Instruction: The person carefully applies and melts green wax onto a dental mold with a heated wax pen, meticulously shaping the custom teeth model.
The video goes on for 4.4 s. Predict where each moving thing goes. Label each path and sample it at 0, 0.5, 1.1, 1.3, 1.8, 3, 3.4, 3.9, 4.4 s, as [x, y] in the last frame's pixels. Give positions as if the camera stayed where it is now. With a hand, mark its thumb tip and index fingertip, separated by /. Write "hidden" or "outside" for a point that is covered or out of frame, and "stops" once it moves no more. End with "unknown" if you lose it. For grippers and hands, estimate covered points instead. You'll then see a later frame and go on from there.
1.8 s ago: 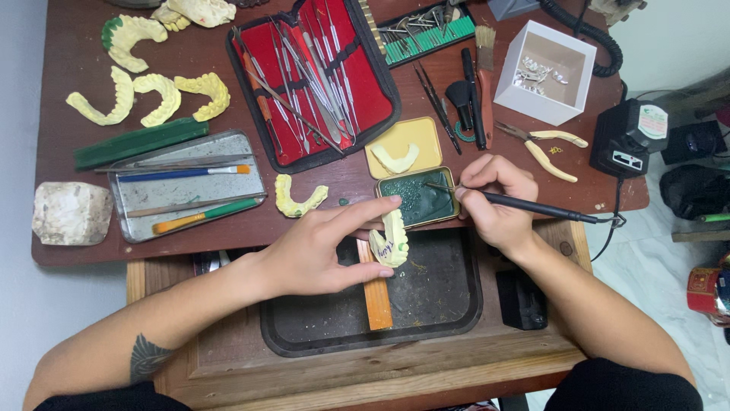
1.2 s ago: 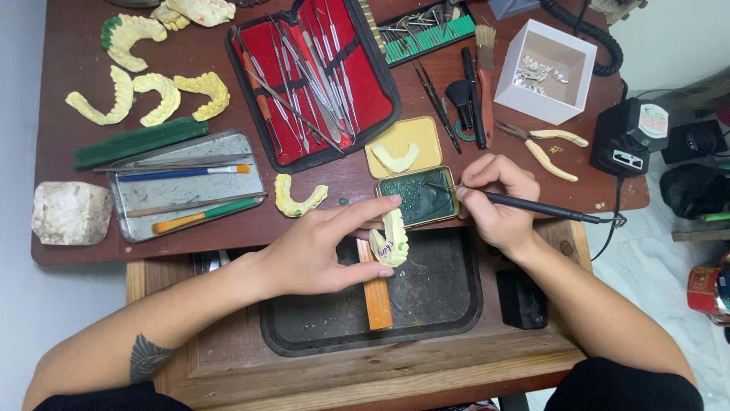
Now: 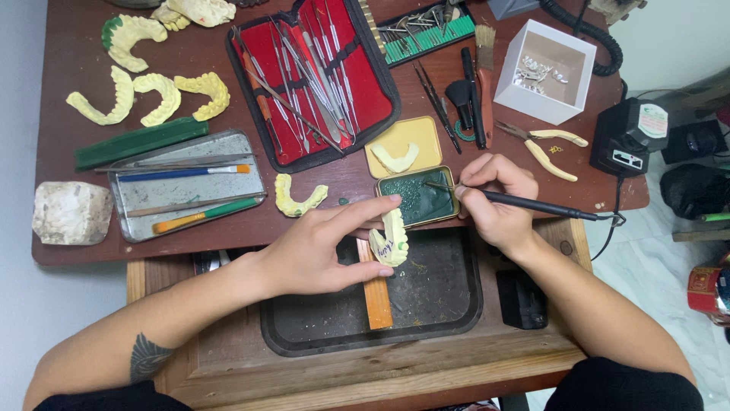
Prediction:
yellow dental mold with handwriting: [391, 240] [391, 240] [391, 240] [391, 240] [391, 240] [381, 262] [378, 279] [375, 293] [377, 295]
black heated wax pen: [519, 202] [519, 202] [519, 203] [519, 203] [520, 202] [533, 250] [534, 256] stops
left hand: [389, 272]/[396, 198] [388, 272]/[396, 198] [388, 271]/[396, 198] [388, 272]/[396, 198] [390, 272]/[396, 197] [380, 308]/[378, 216] [379, 323]/[377, 232] [376, 341]/[377, 241] [377, 345]/[379, 245]
right hand: [459, 183]/[471, 188] [460, 183]/[472, 188] [460, 183]/[470, 189] [461, 183]/[472, 188] [461, 183]/[472, 188] [475, 264]/[477, 248] [474, 273]/[475, 259] [478, 275]/[478, 258] [474, 280]/[476, 264]

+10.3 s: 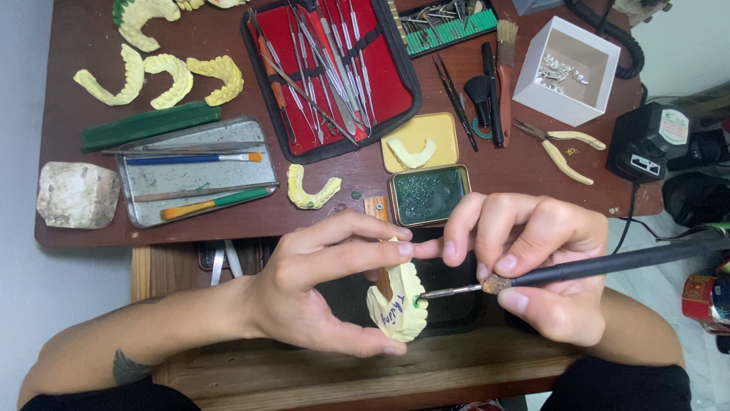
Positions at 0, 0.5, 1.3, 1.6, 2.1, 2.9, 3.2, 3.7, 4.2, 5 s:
yellow dental mold with handwriting: [400, 301] [400, 301] [401, 296] [400, 288] [397, 267] [408, 251] stops
black heated wax pen: [581, 268] [579, 267] [583, 255] [596, 220] [552, 193] [538, 202] [533, 201] stops
left hand: [398, 352]/[403, 250] [400, 351]/[403, 249] [398, 348]/[403, 252] [399, 323]/[400, 258] [398, 290]/[393, 251] [409, 293]/[408, 224] [410, 288]/[418, 226] [410, 283]/[420, 220] stops
right hand: [509, 288]/[513, 272] [509, 291]/[513, 272] [517, 275]/[518, 257] [538, 226]/[547, 197] [496, 193]/[510, 180] [476, 193]/[490, 189] [466, 191]/[480, 186] stops

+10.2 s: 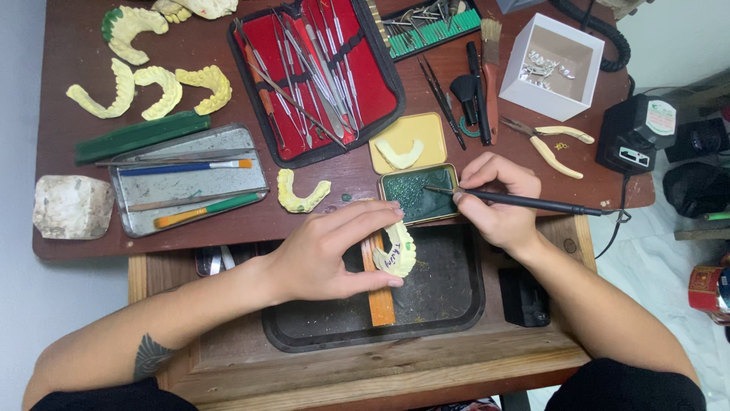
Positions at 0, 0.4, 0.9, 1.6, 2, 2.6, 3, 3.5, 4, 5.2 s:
yellow dental mold with handwriting: [398, 249] [398, 249] [398, 249] [398, 249] [391, 250] [357, 280] [360, 289] [358, 293] stops
black heated wax pen: [516, 200] [516, 200] [516, 201] [515, 200] [558, 210] [550, 260] [547, 270] [547, 273] stops
left hand: [401, 281]/[404, 219] [400, 281]/[403, 219] [401, 281]/[404, 220] [400, 281]/[403, 219] [392, 286]/[395, 210] [343, 311]/[389, 239] [349, 322]/[397, 245] [345, 329]/[396, 251] stops
right hand: [456, 189]/[464, 186] [456, 189]/[463, 187] [455, 189]/[465, 187] [455, 188]/[464, 186] [495, 211]/[508, 196] [482, 274]/[490, 260] [479, 283]/[486, 272] [479, 289]/[484, 278] stops

